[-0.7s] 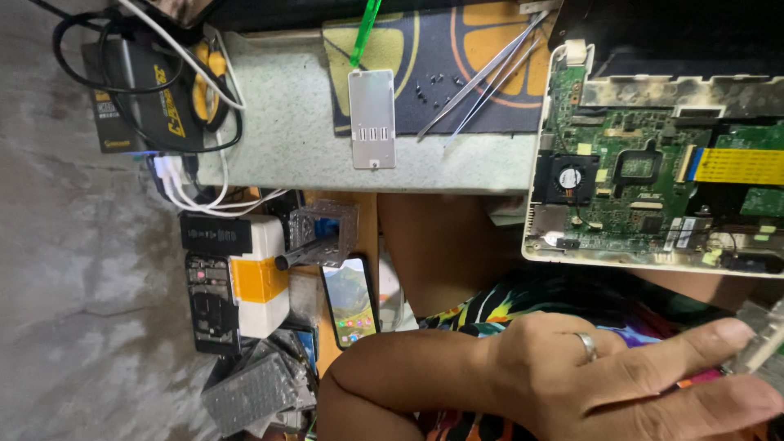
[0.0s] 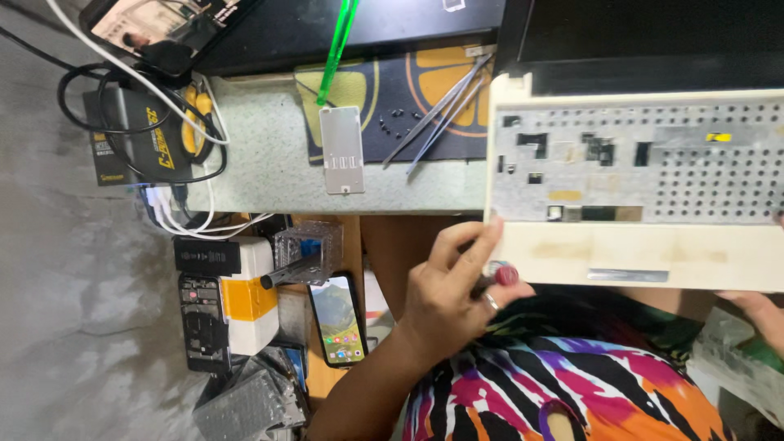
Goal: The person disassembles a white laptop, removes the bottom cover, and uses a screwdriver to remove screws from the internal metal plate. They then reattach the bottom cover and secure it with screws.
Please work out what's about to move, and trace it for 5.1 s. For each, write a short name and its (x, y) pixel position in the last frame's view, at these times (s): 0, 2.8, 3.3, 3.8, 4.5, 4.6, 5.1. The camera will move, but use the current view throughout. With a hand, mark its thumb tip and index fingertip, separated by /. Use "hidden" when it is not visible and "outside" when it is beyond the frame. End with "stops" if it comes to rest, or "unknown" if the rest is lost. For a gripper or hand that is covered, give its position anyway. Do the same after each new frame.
white laptop cover with perforated metal plate: (643, 186) hidden hidden (598, 25) (599, 12) (605, 13) outside
metal screwdriver with red cap: (500, 277) (509, 191) (506, 186) (493, 187) (506, 193) (499, 189) (501, 181)
left hand: (530, 287)/(499, 220) (509, 200)/(512, 186) (504, 197)/(507, 174) (487, 194)/(500, 184) (499, 189)/(512, 188) (500, 183)/(499, 171) (524, 187)/(487, 184)

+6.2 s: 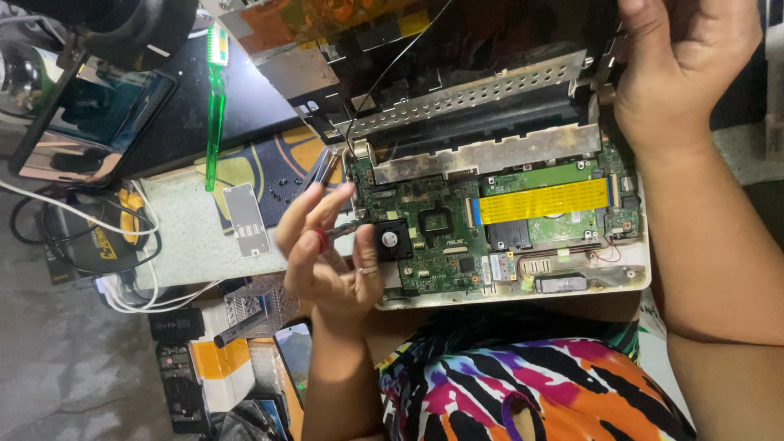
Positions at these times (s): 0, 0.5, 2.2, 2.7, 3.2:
white laptop cover with perforated metal plate: (439, 51) (470, 44) hidden hidden (486, 63)
metal screwdriver with red cap: (336, 234) (326, 237) (319, 240) (333, 233) (333, 248)
left hand: (373, 226)/(308, 233) (357, 232)/(293, 248) (355, 235)/(269, 239) (367, 233)/(303, 242) (363, 241)/(307, 256)
right hand: (640, 9)/(651, 8) (638, 35)/(641, 26) unknown

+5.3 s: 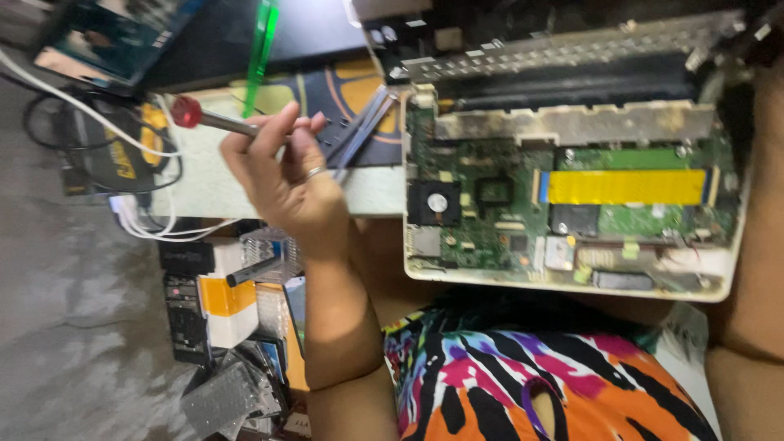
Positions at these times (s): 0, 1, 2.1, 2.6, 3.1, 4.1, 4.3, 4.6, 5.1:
white laptop cover with perforated metal plate: (557, 27) (576, 189) (586, 167) (584, 160) (592, 161) (572, 175) (569, 180) (569, 179) (576, 177)
metal screwdriver with red cap: (239, 127) (374, 227) (353, 217) (361, 203) (371, 209) (386, 220) (387, 223) (385, 226) (377, 187)
left hand: (302, 134)/(294, 112) (388, 251)/(407, 229) (392, 233)/(395, 215) (400, 224)/(396, 205) (410, 233)/(408, 214) (401, 236)/(408, 211) (401, 237)/(408, 213) (404, 243)/(407, 217) (418, 210)/(399, 181)
right hand: (735, 54)/(757, 15) (727, 215)/(704, 206) (706, 189)/(750, 147) (684, 189)/(731, 151) (681, 190)/(733, 161) (750, 222)/(725, 199) (728, 212)/(729, 202) (727, 194)/(756, 165) (743, 187)/(777, 154)

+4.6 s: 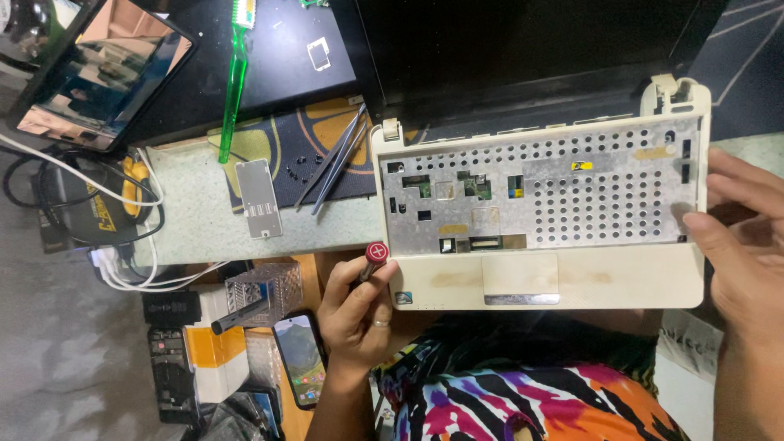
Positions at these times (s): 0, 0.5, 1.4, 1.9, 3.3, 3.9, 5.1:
white laptop cover with perforated metal plate: (539, 213) (544, 211) (541, 211) (540, 213) (530, 223) (526, 213) (534, 242)
metal screwdriver with red cap: (368, 271) (356, 234) (364, 236) (361, 236) (342, 245) (330, 242) (351, 259)
left hand: (387, 285)/(388, 261) (398, 253)/(378, 226) (405, 256)/(382, 231) (403, 260)/(380, 232) (378, 263)/(362, 245) (365, 256)/(349, 241) (390, 278)/(378, 260)
right hand: (689, 216)/(710, 189) (701, 209)/(726, 179) (709, 170)/(719, 136) (700, 132)/(703, 108) (703, 140)/(730, 112) (708, 159)/(734, 118) (649, 163)/(672, 127)

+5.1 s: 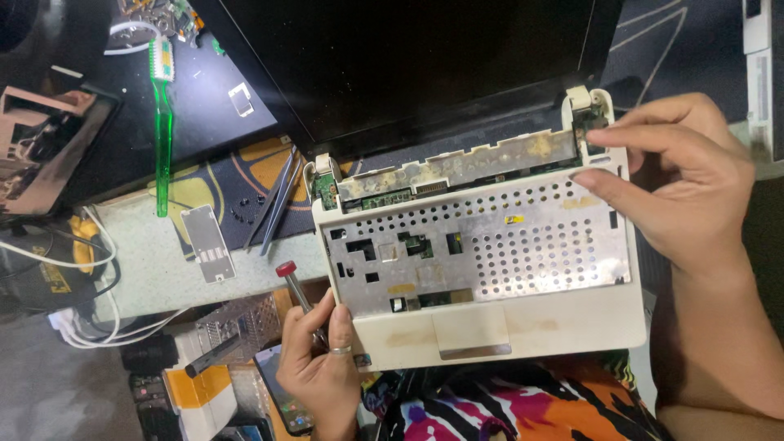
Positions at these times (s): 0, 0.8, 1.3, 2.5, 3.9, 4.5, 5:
white laptop cover with perforated metal plate: (479, 267) (490, 266) (491, 270) (494, 272) (495, 270) (502, 268) (498, 265)
metal screwdriver with red cap: (300, 298) (436, 205) (491, 182) hidden hidden hidden hidden
left hand: (343, 313)/(330, 295) (471, 211)/(459, 182) (495, 185)/(498, 137) (518, 209)/(518, 209) (517, 194)/(561, 147) (539, 188)/(560, 142) (512, 191)/(559, 131)
right hand: (585, 176)/(602, 141) (584, 189)/(584, 171) (585, 187)/(582, 172) (593, 192)/(618, 130) (590, 187)/(618, 126) (593, 187)/(616, 126) (593, 184)/(613, 130)

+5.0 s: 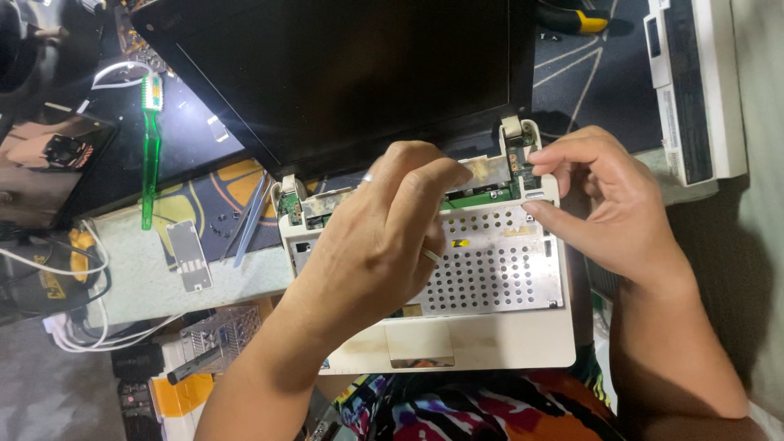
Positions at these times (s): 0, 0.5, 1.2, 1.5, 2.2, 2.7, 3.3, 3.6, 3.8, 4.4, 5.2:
white laptop cover with perforated metal plate: (441, 284) (434, 287) (426, 284) (425, 285) (426, 287) (427, 293) (423, 300) (425, 299) (421, 302) (440, 294) (324, 331)
metal screwdriver with red cap: hidden hidden (408, 197) (406, 197) (406, 202) (406, 206) (357, 237) (316, 242) (292, 255) (318, 358) (239, 388)
left hand: (433, 220)/(452, 171) (430, 212)/(440, 171) (430, 192)/(412, 173) (427, 190)/(411, 170) (437, 218)/(447, 179) (438, 202)/(414, 184) (393, 227)/(358, 215) (350, 234)/(299, 223) (336, 242)/(290, 230) (350, 361)/(299, 347) (255, 392)/(202, 395)
right hand: (527, 210)/(534, 162) (560, 191)/(547, 165) (541, 197)/(542, 170) (530, 202)/(529, 172) (527, 202)/(525, 167) (478, 202)/(478, 193) (473, 203)/(451, 195) (478, 202)/(452, 192) (486, 209)/(455, 200) (481, 202)/(476, 189) (234, 228)/(224, 224)

